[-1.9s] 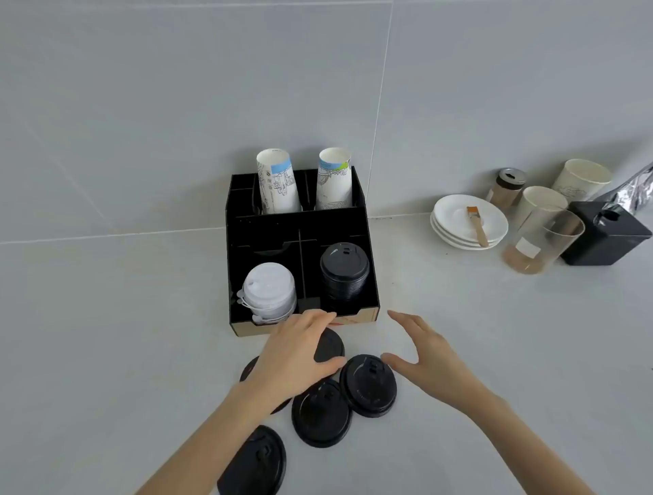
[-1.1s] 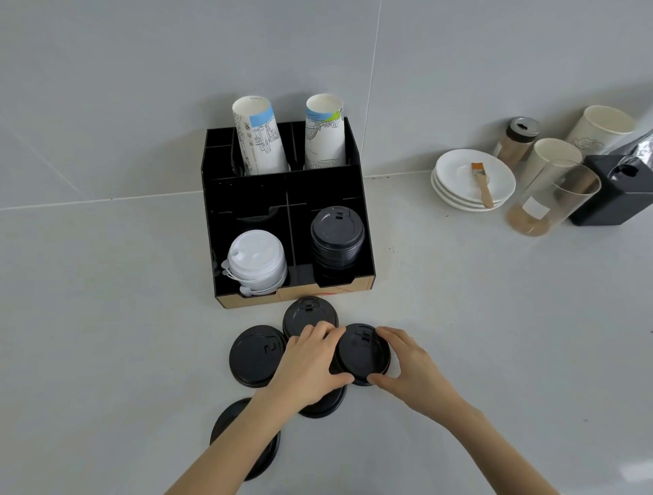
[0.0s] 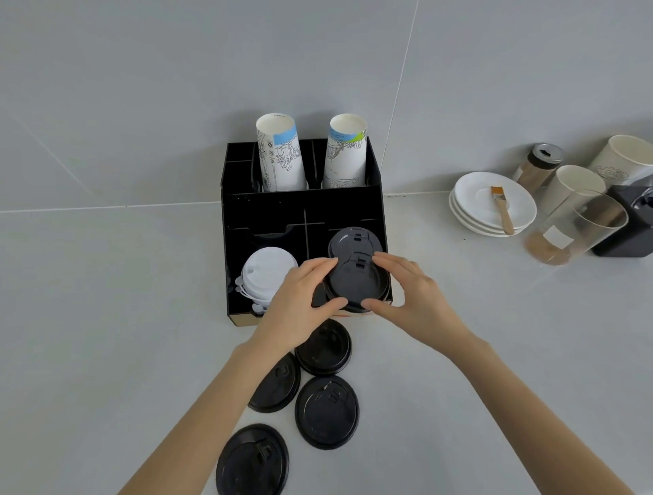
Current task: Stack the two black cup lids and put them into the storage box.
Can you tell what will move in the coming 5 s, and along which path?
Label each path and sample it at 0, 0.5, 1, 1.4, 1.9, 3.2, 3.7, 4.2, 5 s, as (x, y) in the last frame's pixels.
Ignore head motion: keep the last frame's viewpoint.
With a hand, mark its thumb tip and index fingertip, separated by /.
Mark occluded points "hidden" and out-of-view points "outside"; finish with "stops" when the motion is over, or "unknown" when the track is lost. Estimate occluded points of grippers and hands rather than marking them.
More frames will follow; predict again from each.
black cup lid: (358, 281) (358, 241) (355, 247) (354, 248) (354, 248) (354, 248) hidden hidden hidden
black cup lid: (324, 347) (324, 347) (324, 347) (324, 347) (324, 347) (341, 302) (353, 253) (357, 245) (354, 245)
left hand: (345, 292)/(337, 249) (349, 256)/(339, 221) (347, 261)/(338, 228) (326, 283)/(319, 249) (313, 350)/(306, 313) (334, 317)/(320, 266) (344, 269)/(333, 228) (349, 260)/(340, 222) (330, 269)/(321, 234)
right hand: (361, 294)/(370, 247) (361, 256)/(368, 219) (359, 262)/(366, 224) (358, 277)/(356, 240) (335, 351)/(335, 310) (355, 320)/(359, 275) (367, 273)/(372, 237) (364, 263)/(376, 232) (357, 273)/(366, 235)

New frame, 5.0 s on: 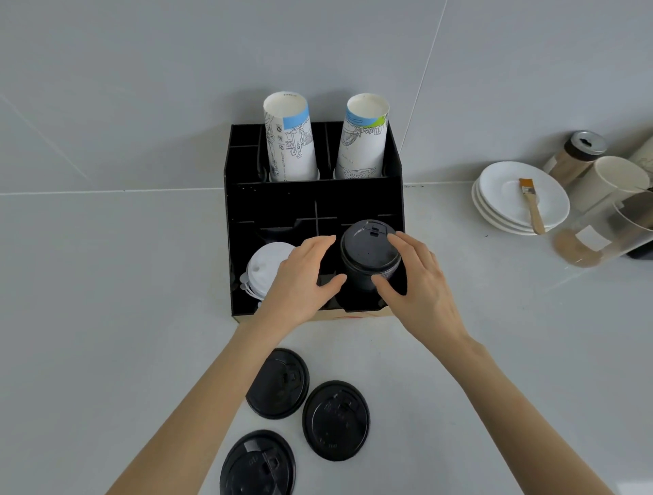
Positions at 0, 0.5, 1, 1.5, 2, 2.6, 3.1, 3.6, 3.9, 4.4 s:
black cup lid: (278, 384) (278, 384) (277, 383) (277, 381) (302, 363) (331, 344) (367, 289) (369, 248) (373, 245) (373, 243)
left hand: (343, 272)/(334, 232) (291, 334)/(288, 294) (271, 381)/(259, 338) (266, 382)/(258, 346) (292, 384)/(278, 335) (334, 371)/(307, 307) (371, 315)/(345, 252) (373, 269)/(352, 222) (376, 264)/(355, 220) (376, 262)/(354, 219)
right hand: (374, 277)/(385, 235) (325, 358)/(329, 316) (293, 400)/(302, 359) (289, 390)/(299, 358) (318, 355)/(317, 330) (343, 323)/(338, 304) (377, 264)/(373, 247) (385, 234)/(379, 212) stops

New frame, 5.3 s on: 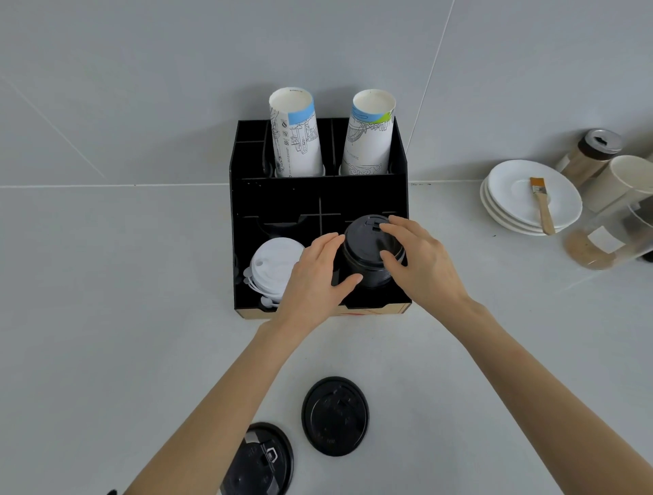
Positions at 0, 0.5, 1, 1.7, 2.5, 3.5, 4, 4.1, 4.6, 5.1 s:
black cup lid: (335, 415) (335, 415) (335, 415) (335, 409) (341, 392) (361, 290) (375, 245) stops
left hand: (359, 270)/(344, 230) (333, 345)/(323, 299) (324, 416)/(314, 361) (327, 423)/(319, 370) (338, 417)/(321, 360) (351, 312)/(336, 261) (365, 265)/(349, 219) (366, 260)/(349, 216) stops
right hand: (385, 250)/(382, 222) (366, 335)/(364, 296) (344, 422)/(353, 367) (343, 433)/(353, 379) (344, 420)/(354, 364) (376, 316)/(380, 261) (386, 268)/(392, 221) (386, 263)/(392, 219) stops

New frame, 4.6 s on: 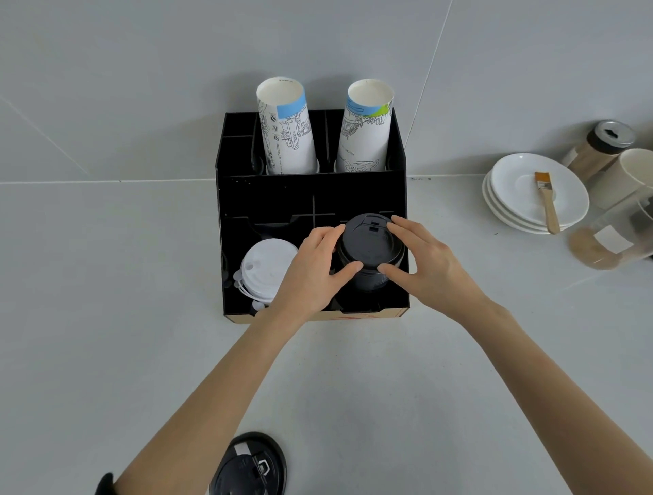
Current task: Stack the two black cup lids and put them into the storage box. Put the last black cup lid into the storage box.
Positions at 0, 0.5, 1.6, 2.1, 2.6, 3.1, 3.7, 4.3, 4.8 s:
black cup lid: (250, 467) (250, 467) (250, 467) (257, 462) (262, 458) (269, 438) (293, 402) (329, 325) (364, 252)
left hand: (359, 259)/(344, 218) (360, 264)/(346, 221) (253, 394)/(239, 344) (232, 482)/(225, 425) (239, 483)/(227, 429) (238, 464)/(233, 420) (260, 432)/(258, 397) (303, 350)/(293, 310) (344, 274)/(327, 233)
right hand: (381, 263)/(387, 218) (381, 267)/(390, 222) (296, 402)/(308, 341) outside/(263, 432) outside/(266, 443) (275, 484)/(275, 425) (281, 455)/(298, 387) (324, 370)/(346, 307) (365, 285)/(385, 230)

